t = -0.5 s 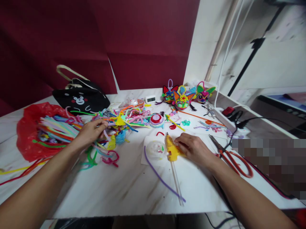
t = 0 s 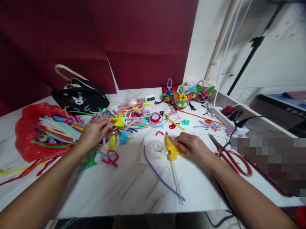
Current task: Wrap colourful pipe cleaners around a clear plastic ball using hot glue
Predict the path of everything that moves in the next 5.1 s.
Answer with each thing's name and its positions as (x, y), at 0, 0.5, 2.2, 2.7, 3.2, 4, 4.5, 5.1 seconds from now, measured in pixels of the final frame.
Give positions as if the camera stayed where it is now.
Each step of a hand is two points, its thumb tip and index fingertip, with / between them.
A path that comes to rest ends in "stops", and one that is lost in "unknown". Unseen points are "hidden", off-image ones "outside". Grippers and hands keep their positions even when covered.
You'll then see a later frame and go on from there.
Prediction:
left hand: (111, 126)/(112, 127) (113, 117)/(113, 121) unknown

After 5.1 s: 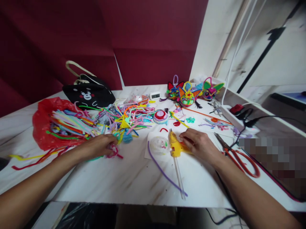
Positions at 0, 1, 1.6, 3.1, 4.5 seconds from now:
curled dark pink pipe cleaner: (114, 151) (129, 131) (136, 129) hidden (136, 125)
left hand: (112, 151)/(115, 149) (133, 126)/(131, 123) (131, 121)/(133, 120) (183, 133)/(182, 129) (142, 132)/(143, 129)
right hand: (183, 138)/(180, 141) (183, 138)/(179, 141) (183, 138)/(179, 140) (186, 130)/(183, 132) (206, 118)/(202, 119)

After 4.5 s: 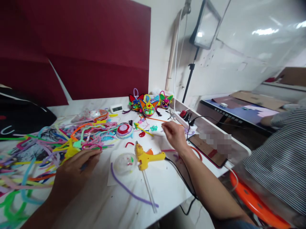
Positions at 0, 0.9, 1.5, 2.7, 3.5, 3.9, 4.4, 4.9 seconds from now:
tangle of colourful pipe cleaners: (71, 144) (71, 144) (71, 144) (71, 144) (64, 147) (62, 149) (73, 152) (74, 152)
left hand: (101, 157)/(103, 153) (93, 157)/(93, 154) (96, 158)/(96, 155) (97, 131)/(98, 123) (96, 144)/(100, 138) (92, 142)/(96, 139) (92, 138)/(90, 135) (86, 124)/(86, 123)
right hand: (163, 127)/(161, 128) (144, 156)/(142, 159) (144, 160)/(142, 163) (147, 151)/(145, 153) stops

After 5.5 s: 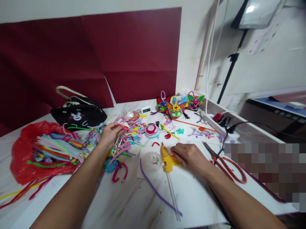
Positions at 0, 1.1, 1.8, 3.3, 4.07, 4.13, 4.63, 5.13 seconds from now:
hot pink pipe cleaner loop: (124, 128) (133, 143) (130, 141) (132, 142) (124, 140) (125, 140) (127, 140) (128, 141)
tangle of colourful pipe cleaners: (116, 142) (105, 144) stops
left hand: (125, 126)/(121, 126) (132, 143)/(132, 141) (127, 138)/(125, 139) (130, 139)/(130, 139) (124, 137)/(123, 135) (124, 137)/(123, 135) (126, 137)/(125, 135) (126, 138)/(126, 136)
right hand: (173, 152)/(171, 154) (138, 144)/(139, 141) (129, 137)/(136, 140) (131, 137)/(131, 137) unknown

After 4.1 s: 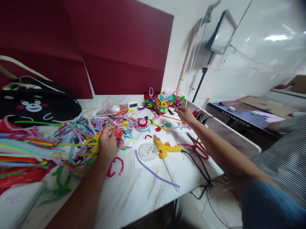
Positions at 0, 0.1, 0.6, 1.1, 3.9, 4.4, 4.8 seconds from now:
hot pink pipe cleaner loop: (118, 133) (118, 133) (121, 133) (123, 134) (125, 138) stops
small teal flower decoration: (167, 125) (167, 125) (167, 125) (166, 123) hidden (158, 111) (174, 114)
left hand: (118, 129)/(116, 128) (118, 130)/(116, 128) (120, 130)/(118, 128) (122, 130)/(119, 129) (125, 133)/(123, 132) stops

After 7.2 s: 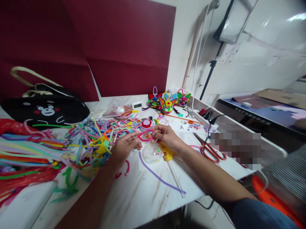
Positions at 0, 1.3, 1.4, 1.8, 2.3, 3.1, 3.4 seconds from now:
hot pink pipe cleaner loop: (146, 136) (150, 139) (150, 139) (150, 145) (152, 145) (149, 134) (134, 130)
left hand: (141, 140)/(142, 134) (143, 141)/(142, 142) (143, 141)/(142, 142) (146, 144)/(146, 145) (144, 151)/(142, 154) (135, 139)/(134, 142) (138, 140)/(136, 141)
right hand: (149, 136)/(150, 132) (151, 132)/(153, 137) (151, 132)/(152, 136) (145, 144)/(146, 146) (150, 138)/(151, 142) (140, 132)/(147, 137) (131, 122)/(132, 128)

